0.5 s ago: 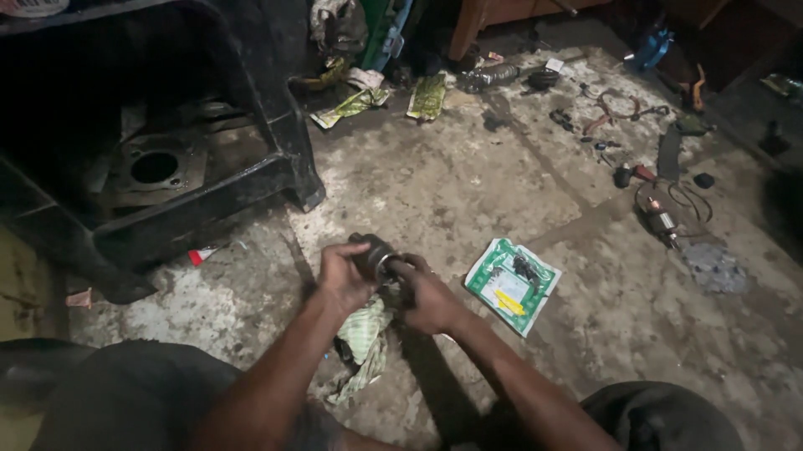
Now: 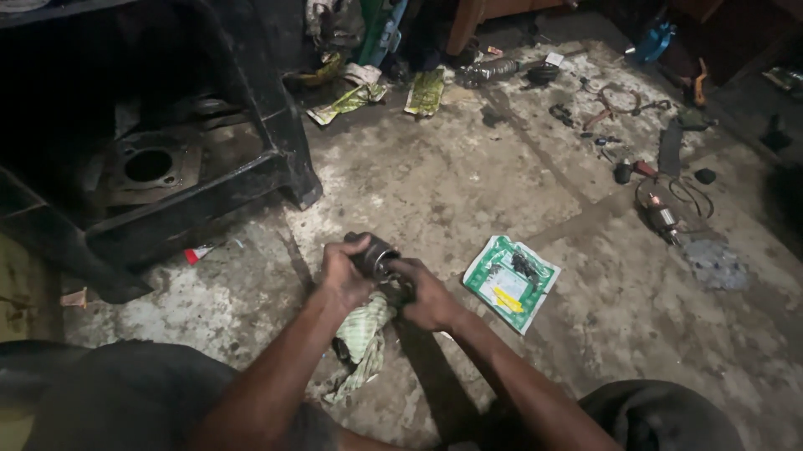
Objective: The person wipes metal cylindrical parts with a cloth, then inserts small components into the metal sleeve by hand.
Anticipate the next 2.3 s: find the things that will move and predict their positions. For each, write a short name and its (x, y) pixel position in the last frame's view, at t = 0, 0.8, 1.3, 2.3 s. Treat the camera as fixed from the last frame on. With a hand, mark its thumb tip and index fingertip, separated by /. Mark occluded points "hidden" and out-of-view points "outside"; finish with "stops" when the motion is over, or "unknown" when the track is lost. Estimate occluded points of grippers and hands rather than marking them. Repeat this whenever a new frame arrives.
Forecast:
left hand: (364, 238)/(374, 237) (352, 224)/(362, 236) (350, 225)/(373, 236) (366, 238)/(374, 242)

